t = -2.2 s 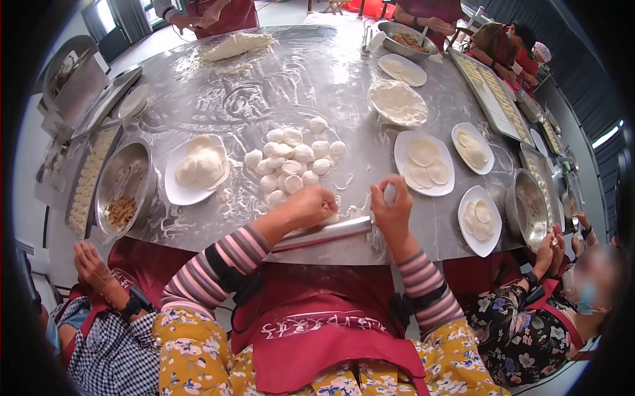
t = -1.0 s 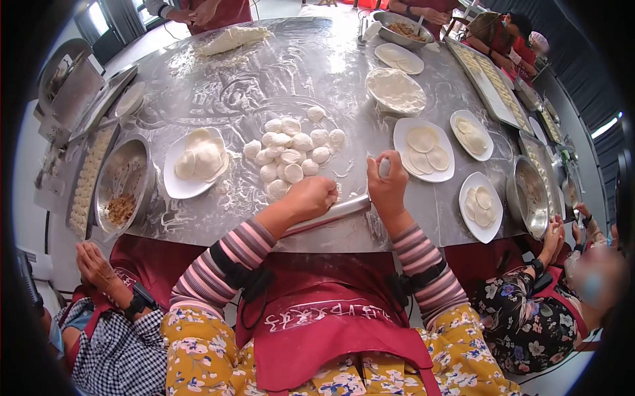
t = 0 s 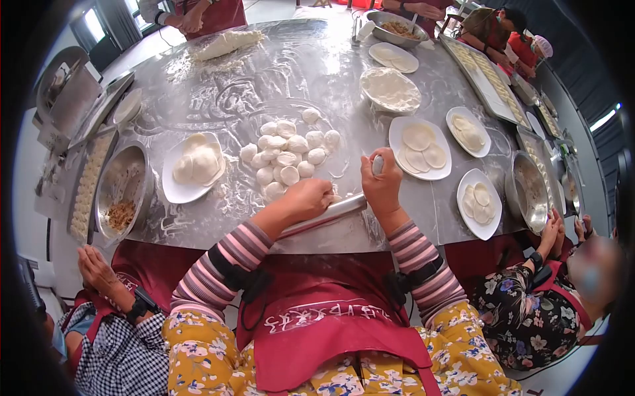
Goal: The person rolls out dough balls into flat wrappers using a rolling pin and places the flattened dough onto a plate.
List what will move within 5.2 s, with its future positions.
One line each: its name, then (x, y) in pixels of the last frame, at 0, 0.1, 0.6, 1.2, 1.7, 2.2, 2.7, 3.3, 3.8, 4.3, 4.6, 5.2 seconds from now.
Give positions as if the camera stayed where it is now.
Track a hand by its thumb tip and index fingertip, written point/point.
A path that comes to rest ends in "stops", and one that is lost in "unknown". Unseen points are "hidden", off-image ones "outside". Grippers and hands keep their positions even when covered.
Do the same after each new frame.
steel rolling pin: (325, 214) (324, 222) (326, 220) (323, 228) (324, 222) (342, 236) (334, 238) (327, 243) (323, 243) (325, 226) (327, 228) (327, 218)
dough wrapper: (334, 199) (336, 205) (337, 204) (334, 212) (327, 208) (406, 153) (414, 137) stops
piece of white dough: (311, 116) (311, 116) (311, 116) (311, 116) (311, 116) (311, 116) (322, 148) (340, 204) (321, 218) (327, 212) (328, 210) (331, 207)
piece of white dough: (331, 138) (331, 138) (331, 138) (331, 138) (331, 138) (341, 145) (349, 151) (338, 163) stops
left hand: (329, 199)/(324, 196) (330, 203)/(325, 201) (333, 202)/(329, 201) (327, 203)/(327, 200) (323, 207)/(319, 203) (406, 127)/(404, 129) (341, 160)/(345, 142) (339, 202)/(341, 190) (320, 218)/(318, 210) (326, 209)/(324, 208) (324, 213)/(322, 210) (326, 207)/(325, 205)
right hand: (365, 158)/(375, 155) (372, 170)/(382, 169) (372, 169)/(382, 168) (375, 184)/(386, 183) (371, 172)/(382, 170) (379, 211)/(393, 205) (378, 208)/(390, 205) (383, 210)/(397, 209) (385, 210)/(397, 209) (375, 178)/(386, 177) (377, 181)/(387, 181) (369, 170)/(381, 167)

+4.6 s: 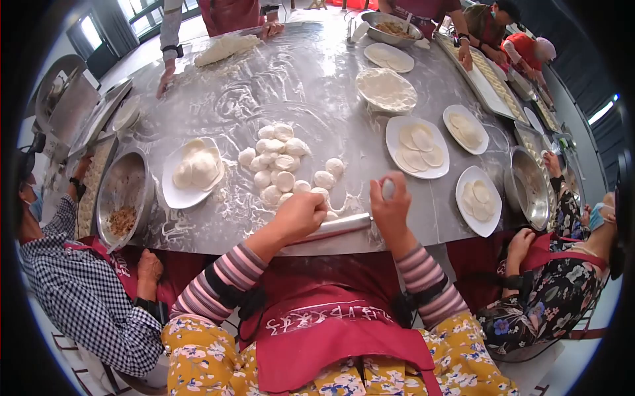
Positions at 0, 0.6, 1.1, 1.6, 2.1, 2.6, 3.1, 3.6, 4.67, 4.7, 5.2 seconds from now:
steel rolling pin: (325, 229) (325, 219) (324, 219) (325, 221) (326, 224) (326, 227) (324, 233) (331, 243) (325, 239) (325, 239) (321, 233)
piece of white dough: (327, 211) (329, 208) (329, 207) (331, 208) (333, 210) (331, 212) (326, 216) (341, 217) (420, 151) stops
piece of white dough: (319, 194) (319, 194) (319, 194) (319, 194) (319, 194) (319, 194) (319, 194) hidden (329, 212) (328, 215) (319, 216)
left hand: (322, 214)/(321, 211) (325, 208)/(323, 206) (323, 206)/(322, 205) (324, 211)/(321, 210) (325, 210)/(324, 208) (322, 213)/(320, 211) (318, 212)/(318, 210) (346, 204)/(343, 197) (329, 204)/(327, 201) (327, 207)/(325, 204) (313, 209)/(311, 208)
right hand: (374, 181)/(384, 180) (365, 170)/(377, 167) (364, 166)/(376, 164) (368, 171)/(379, 168) (373, 176)/(382, 175) (373, 178)/(384, 176) (374, 187)/(386, 185) (379, 212)/(392, 209) (379, 203)/(392, 202) (378, 202)/(391, 202) (376, 188)/(387, 186)

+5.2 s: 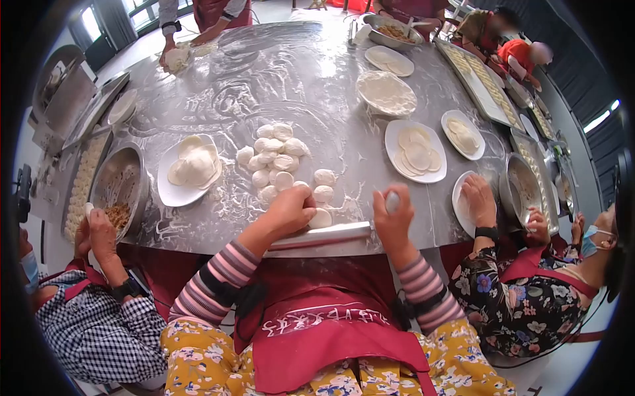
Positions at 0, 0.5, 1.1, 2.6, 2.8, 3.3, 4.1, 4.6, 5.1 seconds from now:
steel rolling pin: (320, 236) (319, 238) (321, 239) (323, 243) (323, 224) (337, 241) (325, 242) (321, 239) (323, 237)
piece of white dough: (319, 219) (322, 219) (329, 218) (325, 220) (325, 210) (364, 183) (420, 155) stops
piece of white dough: (324, 177) (324, 177) (324, 177) (324, 177) (324, 177) hidden hidden (321, 216) (327, 217)
left hand: (312, 211)/(309, 210) (316, 211)/(313, 208) (320, 215)/(319, 214) (319, 210)/(319, 205) (318, 210)/(319, 207) (368, 176)/(365, 171) (332, 175)/(330, 163) (318, 212)/(318, 206) (317, 209)/(314, 209)
right hand: (376, 192)/(388, 190) (377, 201)/(389, 199) (378, 202)/(390, 201) (381, 208)/(393, 206) (369, 172)/(380, 169) (380, 207)/(394, 204) (379, 209)/(392, 207) (375, 202)/(389, 200) (375, 193)/(386, 191)

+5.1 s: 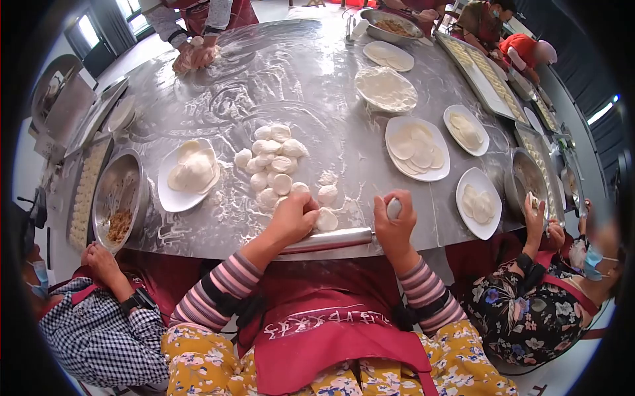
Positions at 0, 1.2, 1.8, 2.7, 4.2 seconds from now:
steel rolling pin: (322, 240) (324, 227) (324, 221) (325, 235) (340, 245)
piece of white dough: (325, 220) (333, 212) (333, 214) (333, 218) (425, 158)
left hand: (317, 211)/(315, 211) (325, 214)/(324, 210) (331, 207)/(327, 206) (324, 219)/(324, 216) (334, 187)/(329, 175)
right hand: (376, 193)/(387, 191) (368, 175)/(380, 171) (366, 170)/(377, 166) (374, 188)/(386, 187) (383, 210)/(396, 206)

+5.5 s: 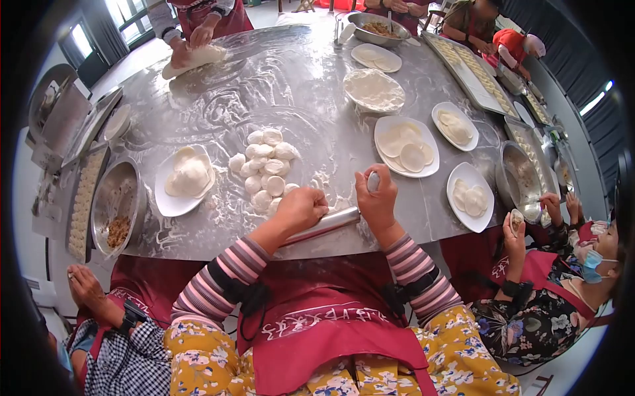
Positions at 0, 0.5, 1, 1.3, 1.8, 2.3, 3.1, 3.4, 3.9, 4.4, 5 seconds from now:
steel rolling pin: (319, 226) (317, 222) (320, 226) (315, 244) (314, 245) (315, 245) (318, 223) (314, 242) (315, 245) (321, 244) (323, 244)
piece of white dough: hidden hidden hidden (325, 223) (324, 222) (326, 222) (330, 208) (325, 223) (323, 223) (318, 225) (402, 140)
left hand: (323, 210)/(322, 209) (323, 209)/(319, 205) (326, 211)/(322, 209) (318, 217)/(316, 215) (317, 216)/(314, 214) (317, 218)/(313, 215) (326, 208)/(322, 205) (315, 216)/(315, 214) (313, 213)/(313, 210) (323, 212)/(322, 208) (294, 188)/(293, 179)
right hand: (359, 174)/(369, 172) (357, 168)/(367, 166) (360, 174)/(371, 171) (370, 204)/(382, 201) (367, 204)/(380, 202) (369, 207)/(381, 205) (358, 171)/(368, 167) (371, 203)/(383, 201) (371, 208)/(383, 204) stops

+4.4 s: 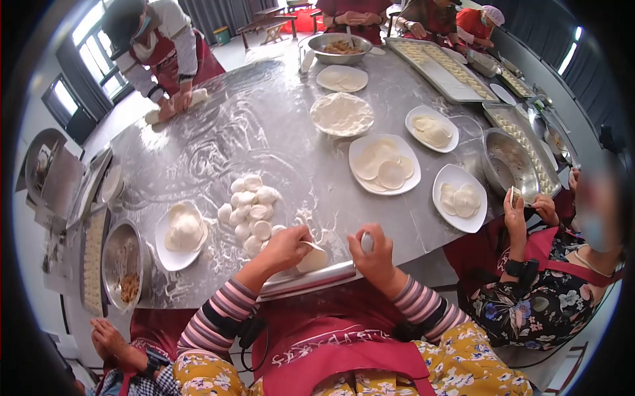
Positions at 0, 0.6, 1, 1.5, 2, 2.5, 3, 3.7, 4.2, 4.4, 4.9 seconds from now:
steel rolling pin: (308, 280) (309, 280) (302, 282) (301, 272) (302, 276) (303, 274) (303, 274) (297, 290) (305, 273) (304, 259) (304, 260)
piece of white dough: (312, 257) (377, 159) stops
piece of white dough: (278, 231) (281, 233) (306, 255) (307, 252) (309, 255) (311, 254) (314, 252) (307, 278) (313, 255) (313, 241) (314, 240)
left hand: (308, 247)/(307, 244) (279, 229)/(276, 221) (307, 251)/(304, 244) (300, 250)/(297, 249) (304, 246)/(301, 242) (301, 249)/(301, 247) (308, 244)/(306, 242) (303, 279)/(305, 275) (305, 251)/(301, 249) (309, 240)/(306, 241) (308, 242)/(307, 239)
right hand: (349, 238)/(360, 232) (348, 238)/(358, 234) (350, 237)/(360, 236) (340, 222)/(350, 220) (343, 225)/(354, 222) (345, 225)/(354, 223) (343, 223)/(352, 221) (346, 273)/(358, 270) (344, 225)/(354, 224) (328, 202)/(337, 199) (328, 201)/(337, 198)

